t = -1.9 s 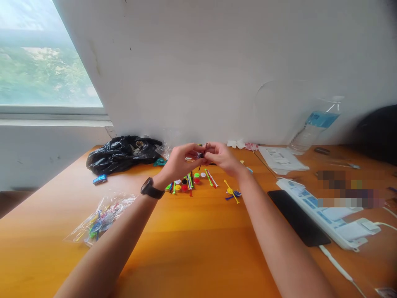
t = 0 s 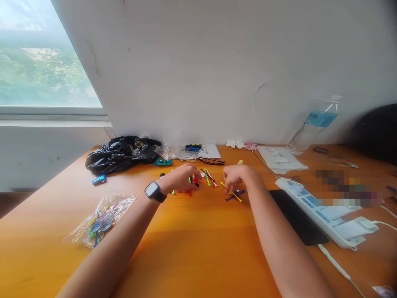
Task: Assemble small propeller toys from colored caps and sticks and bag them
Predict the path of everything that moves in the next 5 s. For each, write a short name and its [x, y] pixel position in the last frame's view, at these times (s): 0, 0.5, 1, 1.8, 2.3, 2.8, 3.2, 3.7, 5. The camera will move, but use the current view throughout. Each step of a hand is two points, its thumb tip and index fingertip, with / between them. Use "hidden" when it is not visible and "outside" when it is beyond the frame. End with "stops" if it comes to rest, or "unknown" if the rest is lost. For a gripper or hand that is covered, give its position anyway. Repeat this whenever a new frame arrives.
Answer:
yellow plastic toy stick: [231, 192] [228, 180] [202, 157] [211, 177] [211, 177] hidden hidden hidden hidden
blue plastic toy stick: [236, 195] [236, 195] [236, 195] [236, 195] [232, 186] [216, 160] [202, 151] [210, 155] [213, 177]
left hand: [198, 188]/[200, 182] [195, 171]/[195, 169] [206, 163]/[208, 155] [207, 180]/[208, 179] [206, 180]/[206, 182] [210, 166]/[210, 156] [200, 157]/[205, 151] [203, 165]/[207, 161] [204, 189]/[210, 190]
right hand: [227, 195]/[229, 184] [227, 182]/[228, 180] [204, 156]/[204, 156] [210, 173]/[213, 173] [231, 192]/[231, 185] [207, 161]/[215, 160] [202, 152]/[200, 150] [206, 162]/[206, 157] [213, 176]/[212, 173]

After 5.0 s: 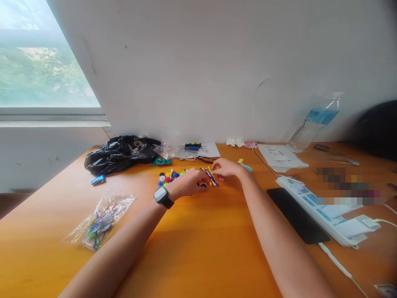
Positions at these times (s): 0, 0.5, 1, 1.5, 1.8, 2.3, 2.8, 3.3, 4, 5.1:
bunch of colored caps and sticks: [174, 176] [174, 176] [174, 176] [187, 179] [186, 179] [182, 179] [178, 181] [175, 181] stops
clear plastic bag: [100, 222] [100, 222] [100, 222] [100, 222] [100, 222] [100, 222] [107, 222] [118, 226] [122, 233] [122, 233]
left hand: [204, 188]/[209, 189] [207, 185]/[207, 184] [180, 168]/[180, 159] [185, 183]/[188, 171] [181, 184]/[182, 171] [179, 184]/[181, 170] [130, 200]/[128, 180] [133, 217]/[131, 199] [169, 189]/[171, 170] [161, 187]/[162, 167]
right hand: [213, 175]/[212, 172] [205, 180]/[206, 173] [203, 167]/[201, 163] [192, 182]/[191, 170] [190, 182]/[190, 170] [183, 183]/[182, 170] [199, 190]/[204, 172] [191, 197]/[195, 177] [180, 187]/[179, 171] [176, 188]/[179, 168]

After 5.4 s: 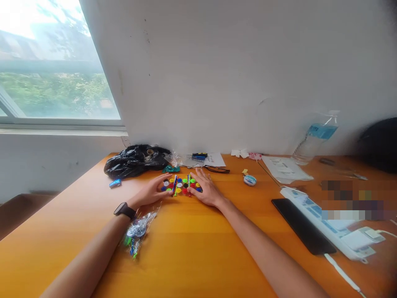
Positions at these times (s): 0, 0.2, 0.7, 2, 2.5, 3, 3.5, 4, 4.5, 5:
clear plastic bag: [138, 231] [138, 231] [138, 231] [138, 231] [138, 231] [171, 239] [188, 224] [192, 224] [204, 205] [162, 144]
left hand: [172, 192]/[174, 175] [171, 188]/[171, 183] [170, 185]/[169, 183] [171, 196]/[173, 182] [159, 177]/[157, 171] [169, 243]/[172, 212] [186, 230]/[182, 202] [184, 211]/[183, 203] [204, 196]/[198, 197] [159, 139]/[158, 139]
right hand: [188, 189]/[190, 173] [189, 187]/[190, 175] [194, 182]/[191, 174] [192, 185]/[193, 174] [196, 180]/[200, 166] [197, 229]/[193, 204] [207, 219]/[203, 209] [213, 219]/[207, 212] [217, 195]/[211, 209] [208, 227]/[205, 212]

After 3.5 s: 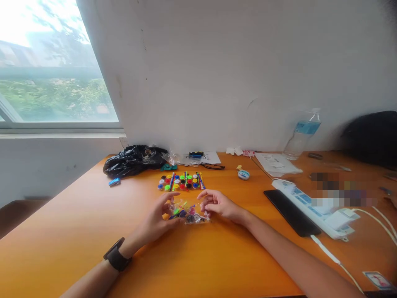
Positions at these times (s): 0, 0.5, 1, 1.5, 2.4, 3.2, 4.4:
clear plastic bag: [185, 213] [189, 211] [197, 187] [160, 141] [166, 156] stops
blue plastic toy stick: hidden hidden [207, 213] [202, 214] [226, 183] [205, 204] [217, 178]
green plastic toy stick: hidden hidden [209, 208] [212, 209] [238, 198] stops
left hand: [184, 218]/[179, 194] [181, 199]/[181, 194] [198, 182]/[193, 185] [157, 137]/[156, 137] [201, 204]/[205, 199] [203, 207]/[207, 203] [209, 178]/[211, 178]
right hand: [203, 209]/[199, 200] [209, 208]/[203, 203] [212, 186]/[207, 199] [204, 214]/[201, 203] [222, 187]/[224, 186] [204, 200]/[203, 197] [224, 182]/[222, 181]

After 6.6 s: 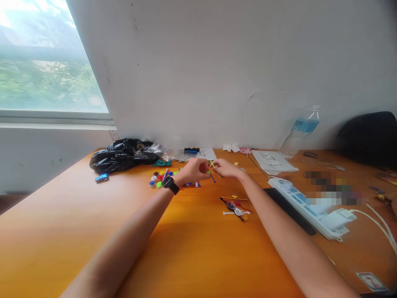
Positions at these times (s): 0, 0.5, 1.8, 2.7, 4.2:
green plastic toy stick: [212, 165] [211, 173] [216, 177] stops
yellow plastic toy stick: [235, 198] [235, 198] [219, 171] [210, 160] [215, 174]
left hand: [210, 176]/[209, 173] [207, 182]/[208, 180] [204, 178]/[205, 176] [211, 161]/[210, 157] [205, 186]/[207, 184]
right hand: [210, 170]/[212, 171] [212, 176]/[210, 172] [219, 171]/[220, 170] [209, 158]/[207, 157] [223, 192]/[224, 189]

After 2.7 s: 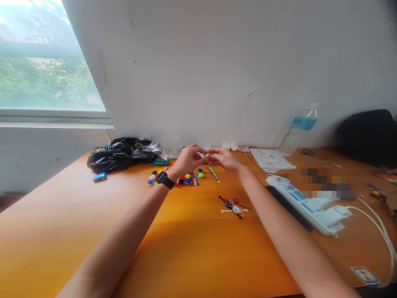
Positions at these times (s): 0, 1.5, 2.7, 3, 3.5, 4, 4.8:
yellow plastic toy stick: [208, 158] [216, 173] stops
black plastic toy stick: [230, 204] [230, 204] [221, 185] [212, 160] [210, 156] [209, 156] [215, 171]
left hand: [210, 159]/[209, 155] [204, 184]/[205, 182] [201, 160]/[202, 159] [216, 165]/[214, 159] [209, 159]/[211, 154] [213, 161]/[205, 157] [214, 181]/[216, 180]
right hand: [207, 157]/[206, 155] [221, 190]/[223, 187] [223, 184]/[223, 183] [211, 158]/[214, 159] [208, 154]/[207, 152] [209, 157]/[208, 155] [215, 172]/[215, 169]

